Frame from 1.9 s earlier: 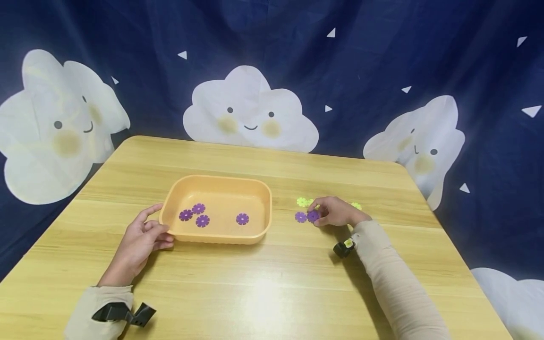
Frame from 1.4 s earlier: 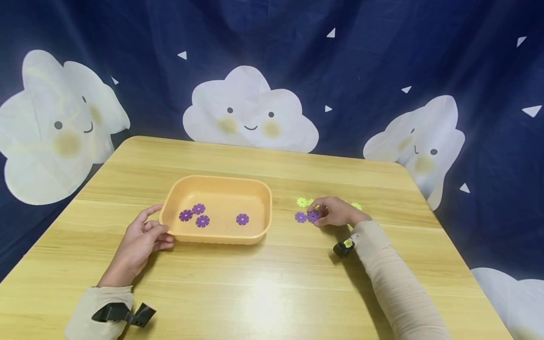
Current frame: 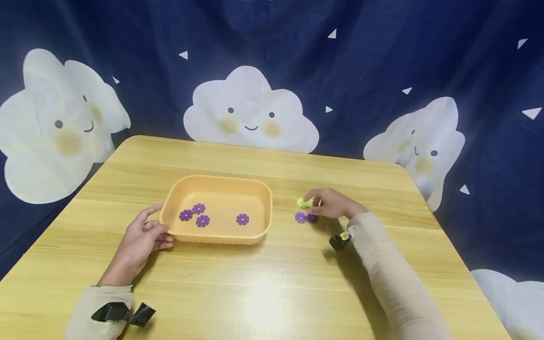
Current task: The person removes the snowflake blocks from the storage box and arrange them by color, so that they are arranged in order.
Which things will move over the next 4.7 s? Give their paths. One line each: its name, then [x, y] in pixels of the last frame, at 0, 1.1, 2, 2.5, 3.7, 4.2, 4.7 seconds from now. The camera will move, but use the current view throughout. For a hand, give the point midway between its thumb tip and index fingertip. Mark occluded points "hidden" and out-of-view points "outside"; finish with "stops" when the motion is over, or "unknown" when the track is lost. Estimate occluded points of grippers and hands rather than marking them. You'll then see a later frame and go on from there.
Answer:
purple snowflake block: [202, 221] [202, 221] [202, 221] [202, 221] [215, 216] stops
right hand: [305, 208] [257, 179] [214, 191] [195, 206] [207, 202] [217, 208] [216, 214]

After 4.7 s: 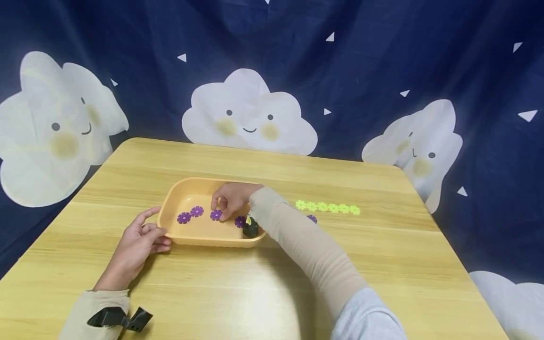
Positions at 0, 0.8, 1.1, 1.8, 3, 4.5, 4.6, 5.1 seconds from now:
purple snowflake block: [217, 215] [219, 212] [220, 207] [231, 198] [265, 188] [314, 204] [316, 205] [322, 214]
right hand: [214, 216] [218, 214] [214, 211] [225, 202] [261, 190] [312, 206] [314, 207] [321, 215]

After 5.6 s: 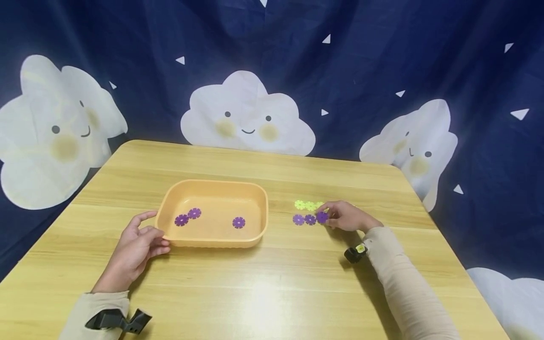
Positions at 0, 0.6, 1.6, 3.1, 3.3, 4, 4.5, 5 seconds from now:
purple snowflake block: [239, 223] [239, 223] [239, 223] [239, 223] [239, 223] [239, 223] [235, 222] [222, 218]
right hand: [320, 220] [320, 222] [314, 212] [260, 186] [251, 185] [225, 195] [212, 201] [203, 197]

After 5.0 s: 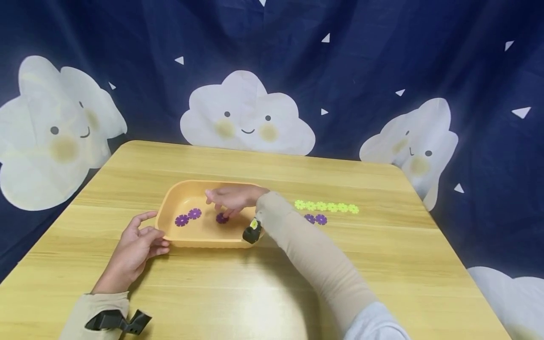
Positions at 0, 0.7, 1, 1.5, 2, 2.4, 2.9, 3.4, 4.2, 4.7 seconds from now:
purple snowflake block: [222, 218] [219, 218] [218, 218] [219, 218] [217, 211] [220, 205] [229, 194] [244, 188] [280, 186] [301, 195]
right hand: [203, 198] [214, 212] [216, 215] [218, 219] [218, 214] [215, 207] [226, 198] [240, 191] [275, 189] [298, 197]

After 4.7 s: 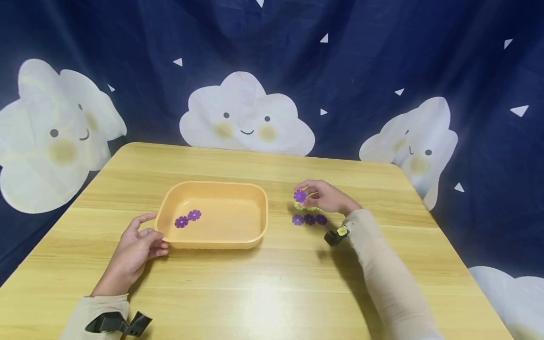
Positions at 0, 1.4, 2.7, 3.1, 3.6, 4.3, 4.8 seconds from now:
purple snowflake block: [300, 195] [333, 216] [331, 220] stops
right hand: [297, 198] [332, 219] [330, 218] [309, 203] [277, 194] [236, 195] [208, 205]

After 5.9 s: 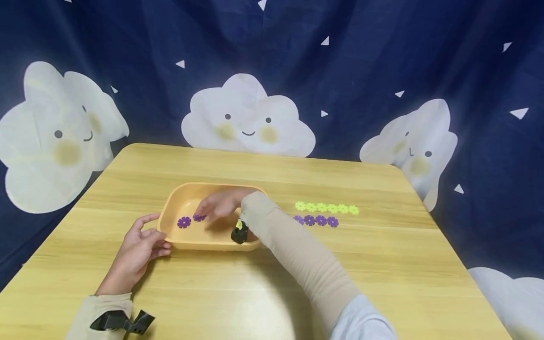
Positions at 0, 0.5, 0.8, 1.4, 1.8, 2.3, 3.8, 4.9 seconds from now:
purple snowflake block: [199, 216] [207, 215] [207, 215] [209, 217] [209, 216] [212, 212] [262, 187] [314, 200]
right hand: [198, 219] [209, 212] [206, 214] [207, 220] [209, 218] [205, 215] [257, 190] [311, 203]

